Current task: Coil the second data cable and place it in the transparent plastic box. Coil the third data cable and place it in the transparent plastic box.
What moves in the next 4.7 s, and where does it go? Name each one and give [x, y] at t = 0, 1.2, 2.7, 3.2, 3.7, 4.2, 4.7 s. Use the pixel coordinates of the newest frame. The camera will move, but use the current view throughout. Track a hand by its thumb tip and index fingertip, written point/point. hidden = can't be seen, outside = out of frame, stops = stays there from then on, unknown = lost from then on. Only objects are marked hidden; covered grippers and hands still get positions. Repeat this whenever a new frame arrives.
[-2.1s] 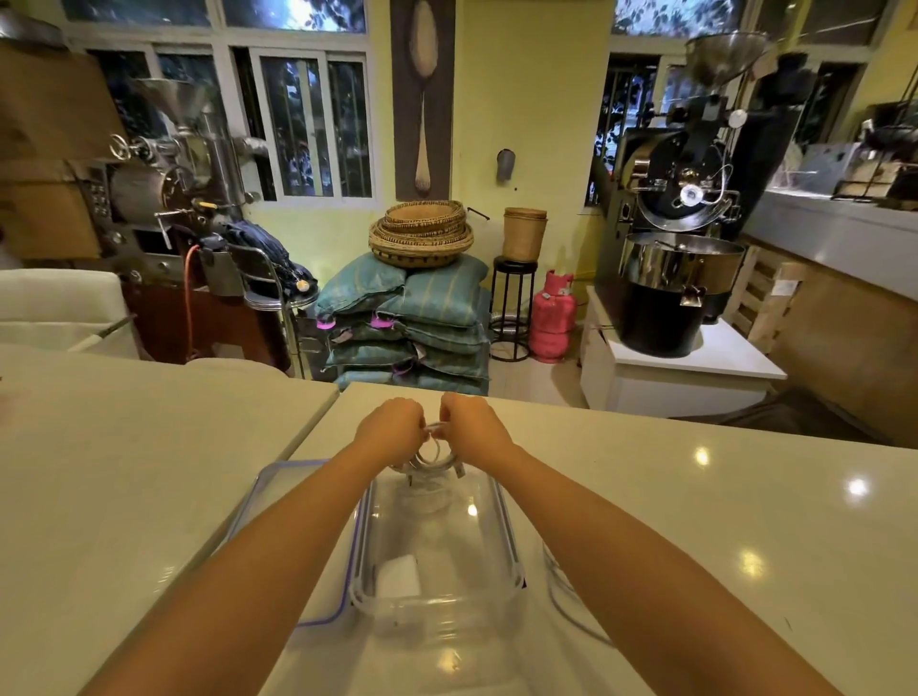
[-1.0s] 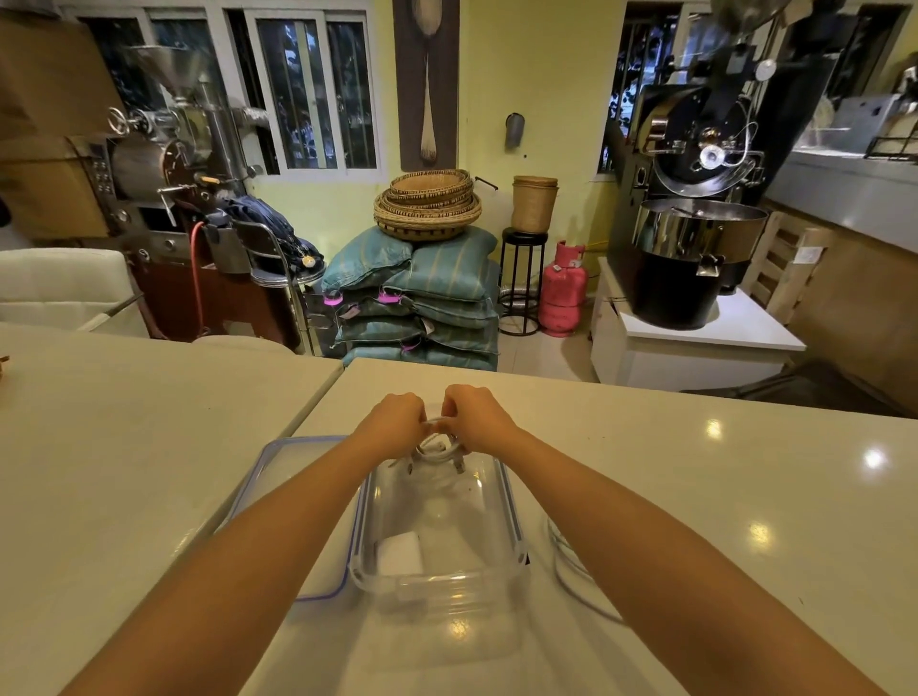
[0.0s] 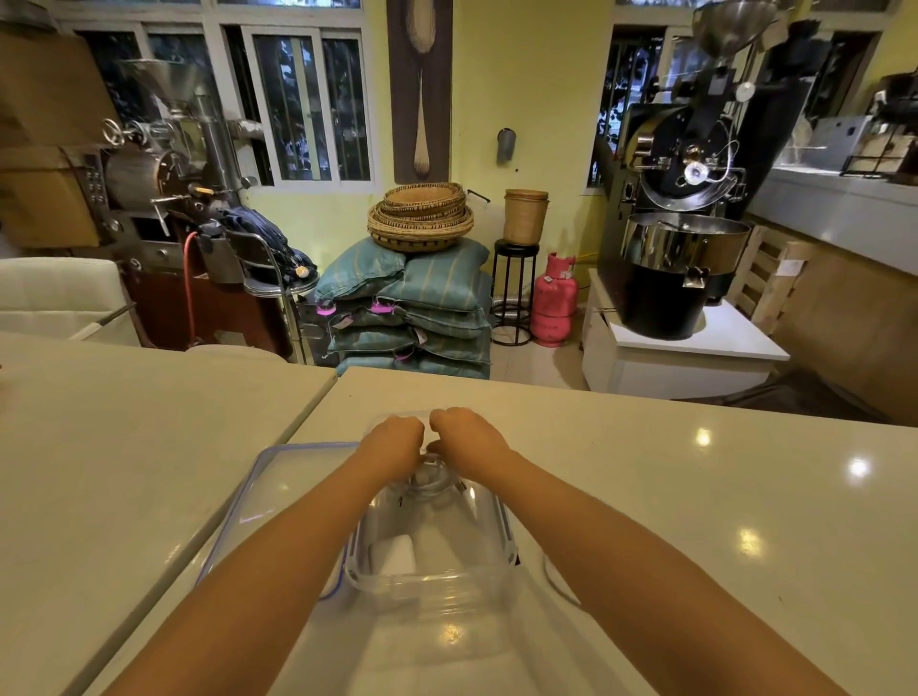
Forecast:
white data cable: [556, 578] [556, 578] [637, 535] [702, 464] [755, 554] [832, 540] [870, 495]
left hand: [418, 449]/[415, 437] [585, 474]/[587, 470] [675, 386]/[701, 415] [802, 286]/[854, 327] [799, 265]/[816, 280] [787, 233]/[797, 300] [739, 344]/[739, 359]
right hand: [430, 440]/[435, 420] [628, 481]/[622, 464] [655, 416]/[639, 413] [702, 362]/[699, 322] [688, 366]/[659, 377] [719, 386]/[686, 380] [750, 386]/[736, 400]

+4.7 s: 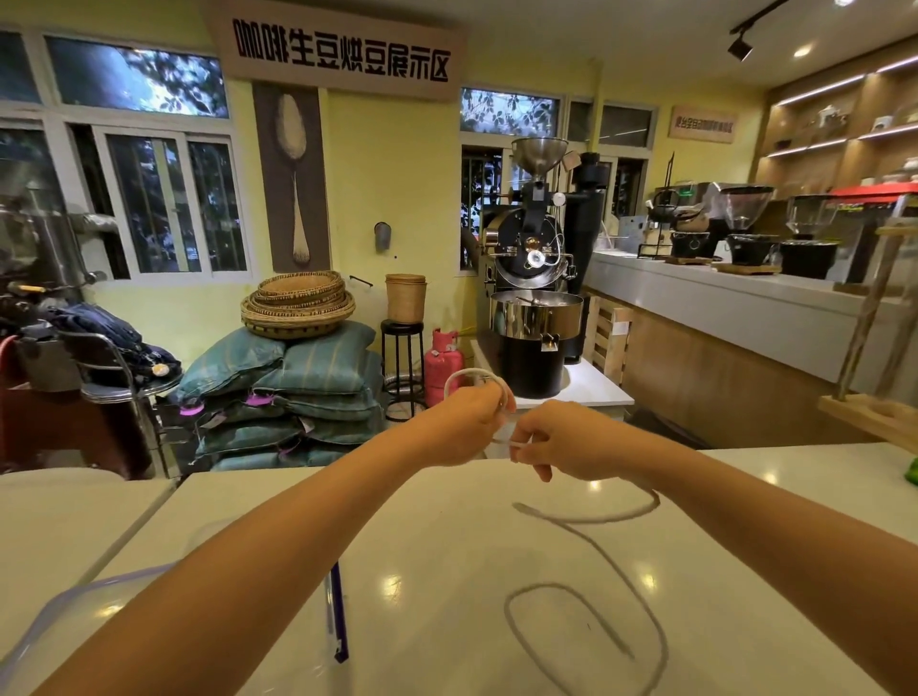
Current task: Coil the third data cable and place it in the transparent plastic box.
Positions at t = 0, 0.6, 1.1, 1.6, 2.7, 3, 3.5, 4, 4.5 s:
white data cable: [581, 519] [602, 518] [595, 485] [580, 496] [447, 496] [496, 498] [470, 464] [469, 410] [459, 446]
left hand: [502, 410]/[506, 422] [501, 399]/[513, 382] [503, 407]/[501, 445] [521, 457]/[507, 491] [487, 382]/[482, 415] [483, 420]/[471, 445] [514, 455]/[499, 477] [508, 361]/[495, 399] [458, 308]/[465, 335]
right hand: [504, 445]/[503, 457] [538, 457]/[528, 463] [539, 399]/[525, 395] [540, 430]/[533, 433] [480, 466]/[459, 462] [508, 436]/[492, 432] [496, 381]/[507, 386] [481, 386]/[474, 395] [451, 450]/[437, 458]

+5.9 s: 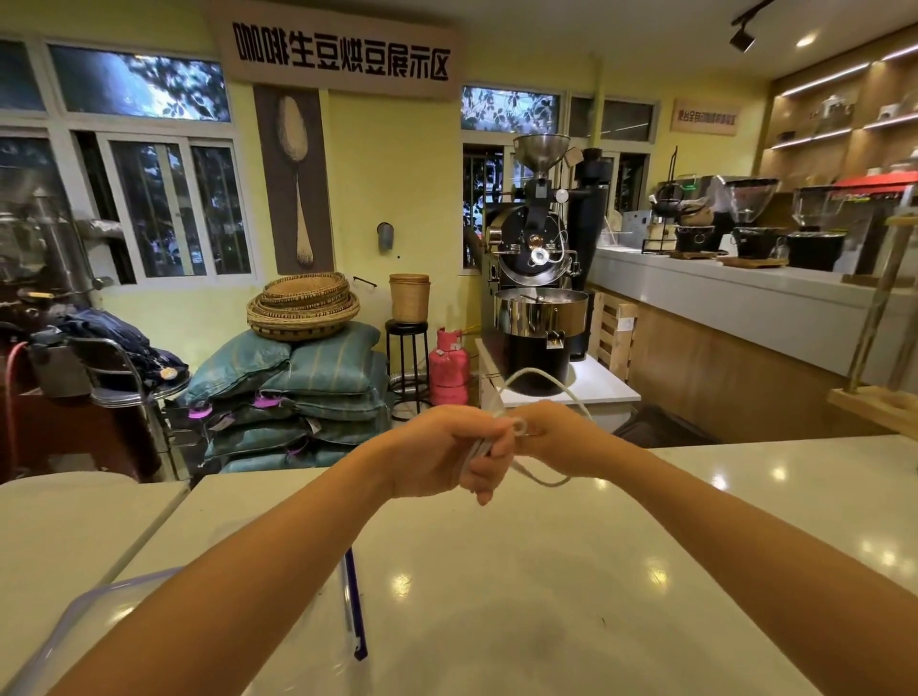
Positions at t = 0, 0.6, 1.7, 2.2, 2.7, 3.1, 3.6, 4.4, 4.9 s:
white data cable: [519, 428] [487, 417] [479, 405] [470, 415] [449, 411] [470, 421] [494, 455] [516, 456] [522, 448]
left hand: [514, 423]/[502, 451] [505, 350]/[525, 381] [495, 419]/[498, 458] [498, 370]/[493, 403] [448, 354]/[457, 384] [487, 391]/[512, 415] [506, 420]/[512, 456] [521, 440]/[526, 438] [519, 411]/[518, 407]
right hand: [494, 437]/[489, 450] [479, 432]/[462, 427] [498, 370]/[488, 372] [480, 406]/[467, 416] [454, 452]/[438, 447] [461, 417]/[464, 427] [470, 409]/[483, 410] [498, 384]/[495, 419] [524, 373]/[513, 403]

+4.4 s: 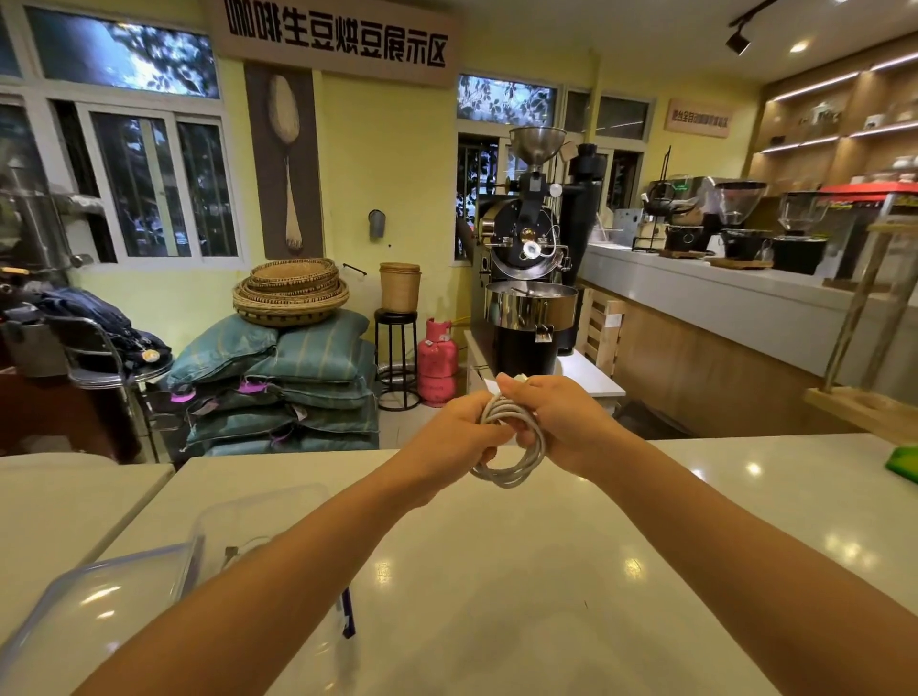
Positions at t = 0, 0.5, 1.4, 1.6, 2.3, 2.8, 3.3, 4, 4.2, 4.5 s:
white data cable: [508, 441] [513, 434] [498, 449] [491, 455] [484, 444] [475, 445] [465, 445] [451, 461] [434, 463] [358, 470]
left hand: [513, 425]/[519, 422] [512, 397]/[511, 393] [494, 422]/[498, 392] [485, 425]/[488, 401] [491, 394]/[489, 391] [484, 405]/[481, 400] [477, 403]/[472, 407] [465, 429]/[460, 426] [446, 433]/[436, 429] [362, 443]/[350, 448]
right hand: [493, 370]/[489, 403] [518, 360]/[507, 389] [496, 414]/[481, 427] [484, 442]/[477, 439] [488, 419]/[473, 409] [482, 420]/[472, 408] [477, 433]/[459, 415] [458, 457]/[460, 437] [446, 445]/[453, 428] [368, 437]/[376, 435]

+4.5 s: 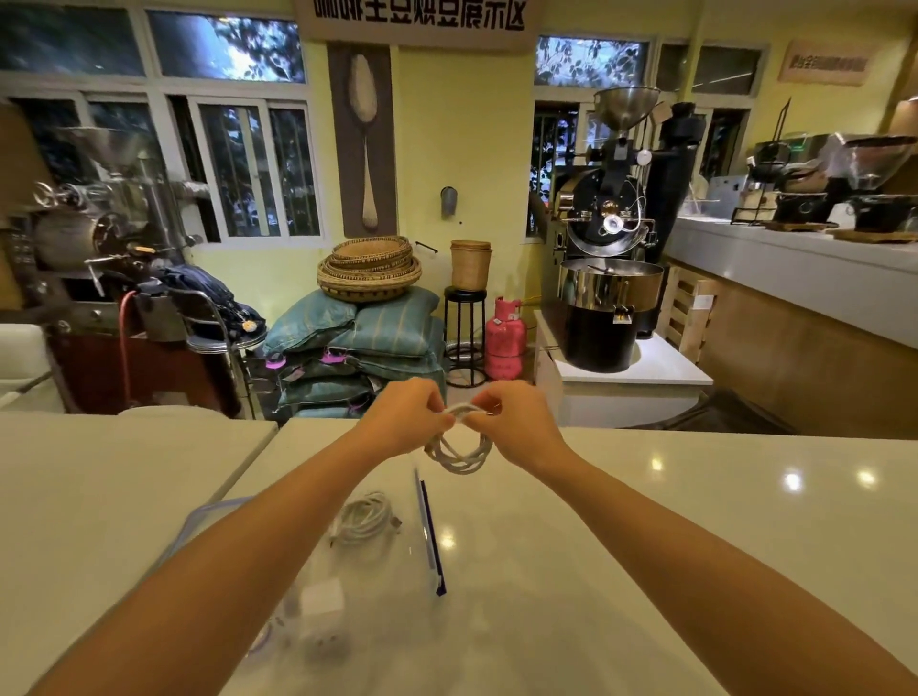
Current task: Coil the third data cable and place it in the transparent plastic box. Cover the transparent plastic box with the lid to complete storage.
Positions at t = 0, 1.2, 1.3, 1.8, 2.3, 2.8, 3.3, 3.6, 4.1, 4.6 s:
white data cable: [459, 439] [355, 507] stops
clear plastic lid with blue rim: [208, 552] [208, 552] [208, 552] [208, 552] [196, 585] [174, 591] [191, 515] [297, 515] [345, 535] [346, 534]
left hand: [455, 414]/[443, 418] [346, 486]/[342, 478] [344, 492]/[340, 477] [234, 481]/[236, 479] [158, 563]/[154, 565] [129, 580]/[135, 582] [168, 475]/[153, 491] [262, 477]/[255, 492] [297, 501]/[292, 514] [302, 491]/[292, 503]
right hand: [461, 408]/[468, 407] [367, 486]/[367, 476] [368, 486]/[366, 474] [289, 469]/[293, 454] [237, 568]/[272, 528] [228, 567]/[251, 551] [263, 483]/[263, 488] [363, 486]/[357, 493] [401, 507]/[397, 507] [389, 501]/[405, 474]

